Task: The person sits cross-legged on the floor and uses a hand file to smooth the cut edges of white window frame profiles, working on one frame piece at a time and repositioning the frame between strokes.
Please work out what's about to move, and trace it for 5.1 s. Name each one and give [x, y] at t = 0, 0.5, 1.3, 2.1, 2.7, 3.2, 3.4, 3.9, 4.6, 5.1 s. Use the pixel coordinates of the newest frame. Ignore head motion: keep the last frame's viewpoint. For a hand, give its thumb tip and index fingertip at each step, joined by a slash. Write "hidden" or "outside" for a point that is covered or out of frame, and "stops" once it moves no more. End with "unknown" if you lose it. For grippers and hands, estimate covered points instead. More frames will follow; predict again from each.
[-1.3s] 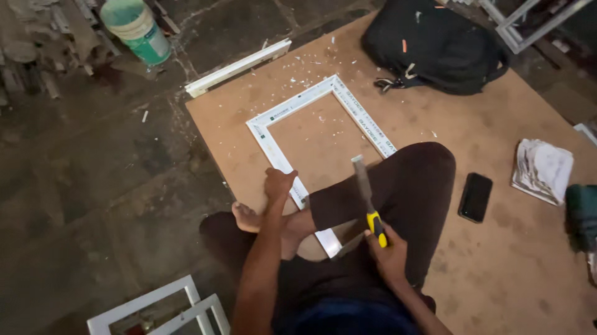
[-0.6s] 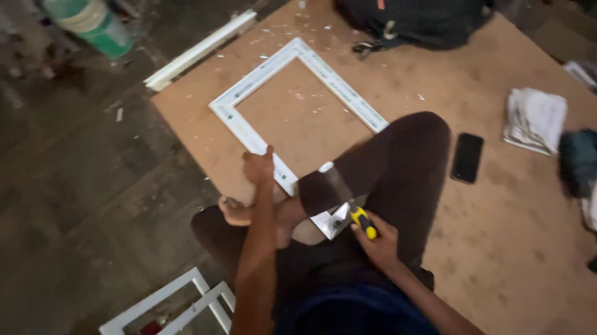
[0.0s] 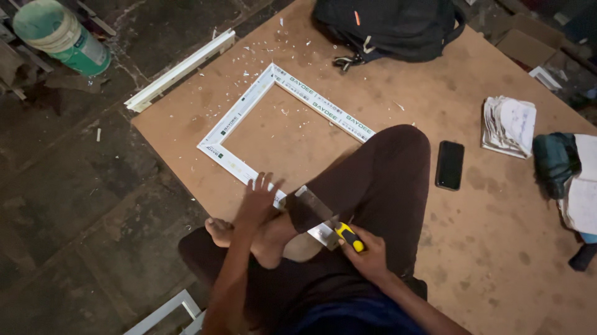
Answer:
white window frame with green lettering: [300, 154] [307, 146] [315, 152] stops
hand file with yellow and black handle: [333, 221] [334, 218] [341, 210] [330, 196] [306, 190] [302, 188] [300, 188] [299, 190] [297, 201] [297, 201]
left hand: [279, 211]/[282, 181] [281, 196]/[288, 176] [301, 198]/[304, 191] [296, 182]/[302, 173] [275, 166]/[278, 173] [268, 167]/[270, 173] [270, 169]/[273, 172] [272, 171]/[272, 173] [266, 168]/[268, 173] [268, 166]/[269, 169]
right hand: [341, 240]/[347, 225] [342, 238]/[349, 224] [345, 232]/[353, 218] [338, 219]/[341, 209] [321, 208]/[321, 201] [330, 202]/[325, 190] [324, 202]/[319, 192] [321, 204]/[316, 192] [342, 198]/[344, 197] [393, 183]/[413, 164]

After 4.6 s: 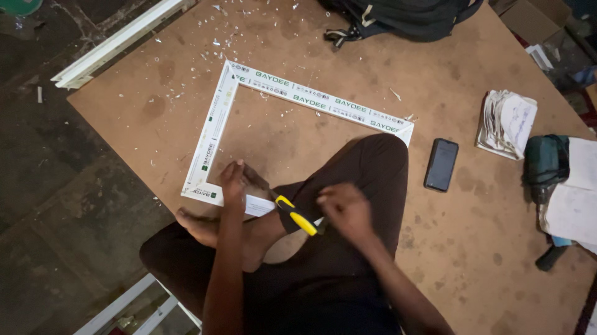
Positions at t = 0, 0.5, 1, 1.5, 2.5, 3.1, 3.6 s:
left hand: [241, 158]/[244, 164] [244, 156]/[245, 159] [249, 159]/[247, 153] [249, 161]/[244, 158] [250, 159]/[243, 157] [250, 161]/[239, 156] [261, 165]/[246, 151]
right hand: [325, 201]/[327, 200] [381, 185]/[404, 168] [432, 186]/[458, 177] [420, 181]/[451, 169] [420, 178]/[451, 168] [420, 178]/[453, 169] [420, 179]/[447, 167]

